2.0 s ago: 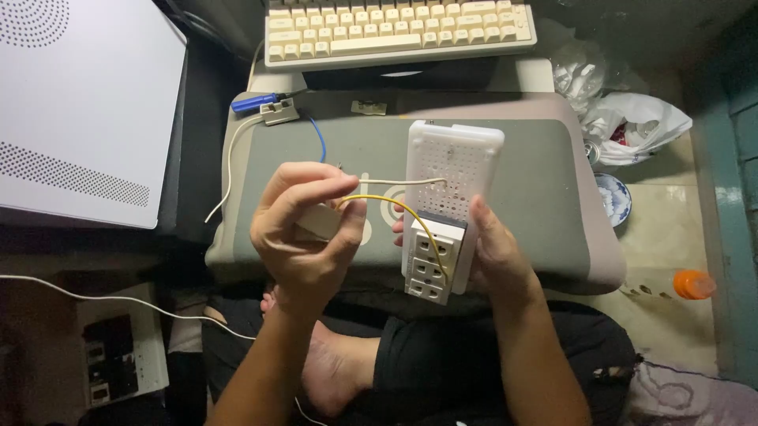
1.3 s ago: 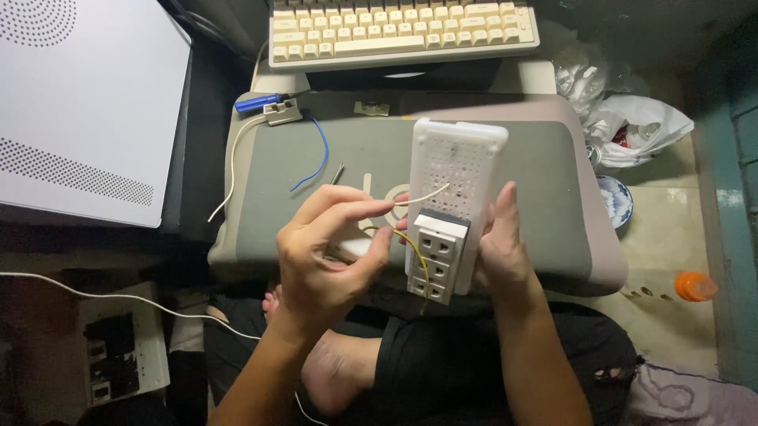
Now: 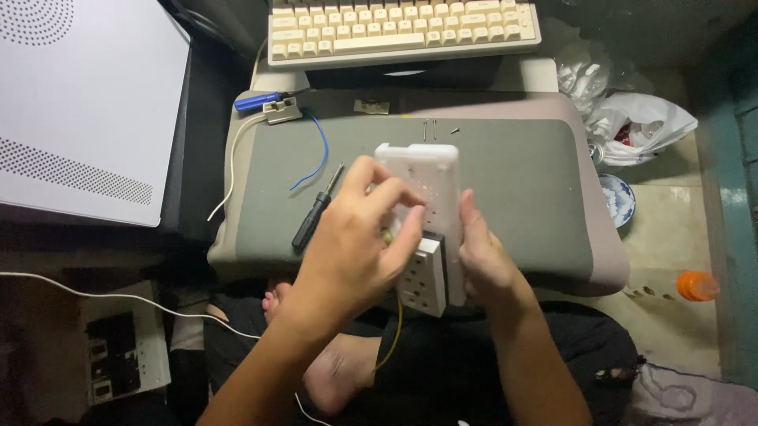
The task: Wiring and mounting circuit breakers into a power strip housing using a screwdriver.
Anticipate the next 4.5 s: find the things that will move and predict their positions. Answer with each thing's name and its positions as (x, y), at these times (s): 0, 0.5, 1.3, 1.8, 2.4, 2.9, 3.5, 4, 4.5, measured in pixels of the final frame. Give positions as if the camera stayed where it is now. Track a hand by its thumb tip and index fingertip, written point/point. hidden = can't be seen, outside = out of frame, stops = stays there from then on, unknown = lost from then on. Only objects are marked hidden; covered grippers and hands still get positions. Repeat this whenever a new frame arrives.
white perforated power strip board with sockets: (424, 227) (446, 209) (455, 206) (426, 218) (420, 224) (425, 220) (428, 218) (437, 215) (418, 230)
white switch with green rocker and wires: (391, 217) (388, 212) (388, 189) (363, 189) (354, 190) (365, 193) (360, 218) (330, 210) (386, 213)
left hand: (421, 211)/(416, 211) (414, 257)/(370, 180) (384, 278)/(390, 271) (404, 208)/(396, 206) (415, 212)/(411, 209) (406, 220)/(390, 221) (361, 192)/(377, 189) (379, 197)/(366, 194) (427, 215)/(387, 185)
right hand: (466, 193)/(406, 197) (490, 170)/(410, 181) (502, 172)/(423, 171) (477, 180)/(413, 180) (470, 188)/(405, 189) (478, 184)/(412, 184) (480, 180)/(402, 184) (492, 178)/(411, 183) (456, 196)/(411, 172)

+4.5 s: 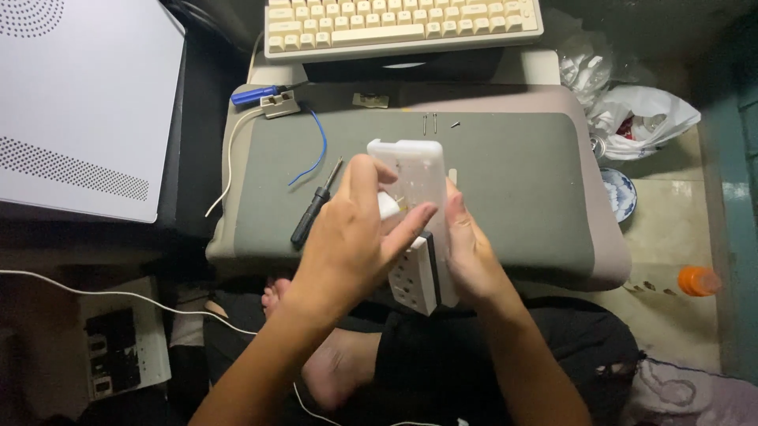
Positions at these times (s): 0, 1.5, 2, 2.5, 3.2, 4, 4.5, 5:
white perforated power strip board with sockets: (418, 227) (437, 233) (437, 234) (441, 234) (446, 244) (441, 265) (426, 269) (435, 260)
white switch with green rocker and wires: (386, 209) (435, 212) (440, 214) (446, 213) (451, 226) (444, 246) (424, 250) (434, 243)
left hand: (427, 212)/(387, 182) (425, 239)/(430, 192) (425, 239)/(434, 190) (436, 242)/(440, 191) (395, 208)/(407, 179) (409, 242)/(406, 230) (416, 209)/(401, 208) (387, 196)/(389, 171)
right hand: (457, 193)/(412, 168) (434, 230)/(446, 171) (431, 239)/(445, 165) (432, 237)/(453, 163) (442, 249)/(458, 167) (436, 282)/(439, 191) (421, 277)/(432, 190) (426, 267)/(446, 185)

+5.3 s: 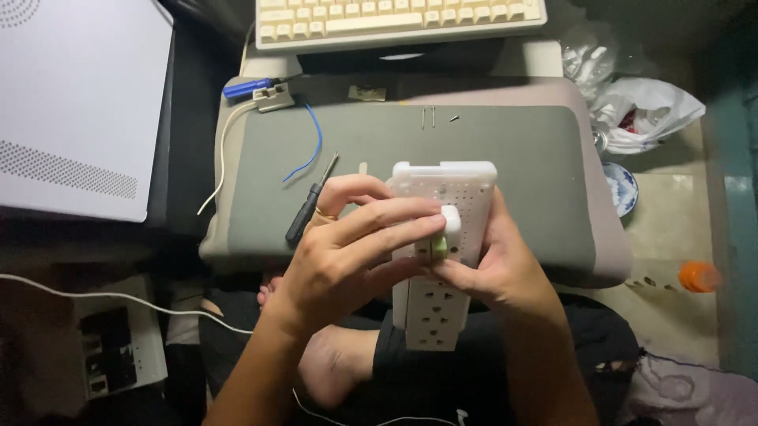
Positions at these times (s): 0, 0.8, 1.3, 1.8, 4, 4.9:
white perforated power strip board with sockets: (439, 254) (438, 255) (453, 243) (544, 187) (466, 189) (424, 206)
white switch with green rocker and wires: (439, 235) (446, 234) (462, 222) (560, 166) (480, 153) (426, 185)
long silver screw: (424, 117) (424, 117) (424, 117) (424, 117) hidden (360, 170)
left hand: (429, 255)/(436, 219) (438, 253)/(447, 214) (442, 241)/(452, 202) (409, 140)/(412, 116) outside (371, 176)/(372, 174)
right hand: (426, 260)/(444, 180) (431, 260)/(445, 179) (451, 244)/(469, 168) (543, 180)/(584, 120) (465, 162)/(473, 141) (412, 207)/(445, 134)

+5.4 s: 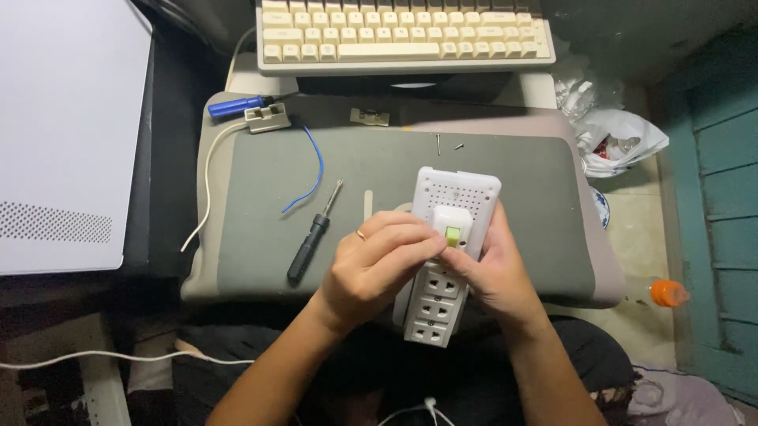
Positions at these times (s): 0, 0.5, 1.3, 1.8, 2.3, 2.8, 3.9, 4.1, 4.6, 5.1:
white perforated power strip board with sockets: (445, 254) (460, 258) (461, 261) (499, 252) (492, 258) (492, 259) (487, 269) stops
white switch with green rocker and wires: (451, 231) (461, 239) (462, 242) (500, 225) (487, 232) (486, 235) (476, 253) stops
black-handled screwdriver: (315, 232) (315, 232) (315, 232) (319, 231) (397, 258) (400, 256) (395, 283) (399, 282) (401, 278) (410, 281)
long silver screw: hidden hidden hidden (484, 226) (470, 235) (470, 237) (457, 255) stops
left hand: (435, 238)/(442, 245) (445, 245)/(449, 249) (442, 249)/(440, 252) (323, 253)/(300, 248) (387, 264)/(396, 250) (390, 262)/(399, 248) (388, 291)/(391, 272) (384, 297)/(398, 288) (398, 295)/(399, 258) (398, 299)/(407, 276)
right hand: (435, 251)/(461, 185) (442, 261)/(482, 193) (442, 264)/(484, 196) (486, 238)/(513, 197) (476, 245)/(503, 204) (474, 248)/(505, 203) (460, 269)/(504, 219) stops

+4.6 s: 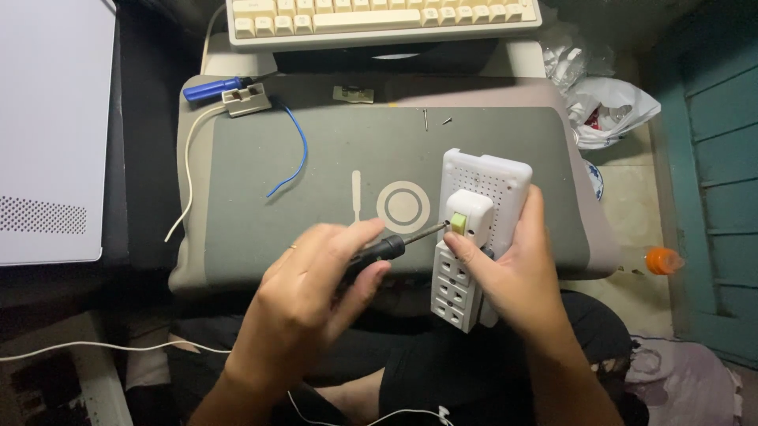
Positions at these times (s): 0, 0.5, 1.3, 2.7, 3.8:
left hand: (381, 266)/(379, 228) (380, 268)/(388, 245) (388, 272)/(398, 250) (389, 274)/(405, 254) (387, 270)/(400, 249)

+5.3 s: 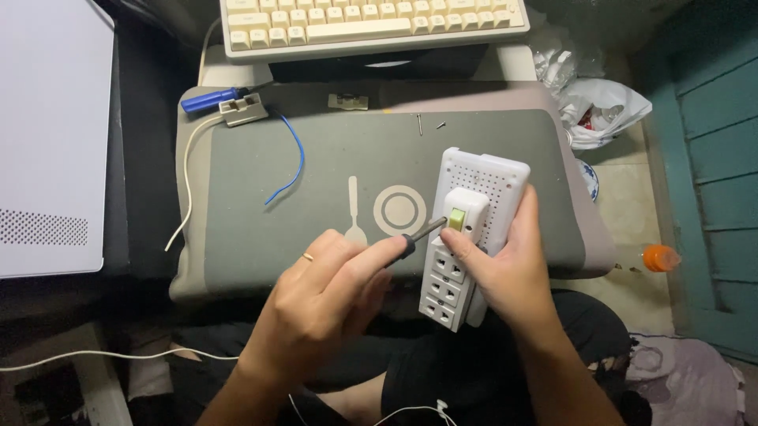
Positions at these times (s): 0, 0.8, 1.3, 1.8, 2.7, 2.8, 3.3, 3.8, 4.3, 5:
white perforated power strip board with sockets: (471, 237) (469, 236) (468, 239) (522, 212) (533, 232) (537, 244) (473, 239) (471, 247) (476, 245) (471, 238)
white switch with green rocker and wires: (463, 215) (461, 219) (460, 218) (540, 174) (540, 205) (544, 216) (476, 215) (488, 235) (490, 227) (472, 211)
black-handled screwdriver: (396, 247) (389, 246) (393, 246) (350, 226) (338, 231) stops
long silver screw: (445, 219) (442, 223) (442, 223) (527, 171) (525, 208) (528, 223) (461, 222) hidden hidden hidden
long silver screw: (419, 124) (419, 124) (419, 124) (419, 124) (449, 176) (455, 187) (485, 239) (494, 242) hidden hidden
left hand: (384, 273)/(396, 240) (376, 264)/(386, 237) (394, 285)/(399, 250) (336, 236)/(343, 213) (397, 135)/(397, 137) (400, 153)/(401, 146) (470, 237)/(492, 238) (485, 240)/(500, 244) (516, 259)/(517, 258) (501, 243)/(498, 249)
right hand: (449, 231)/(486, 181) (445, 235)/(485, 183) (446, 234)/(482, 181) (519, 181)/(538, 146) (517, 242)/(524, 165) (523, 256)/(523, 170) (465, 254)/(476, 171) (457, 263)/(468, 183) (456, 253)/(475, 176) (446, 242)/(476, 176)

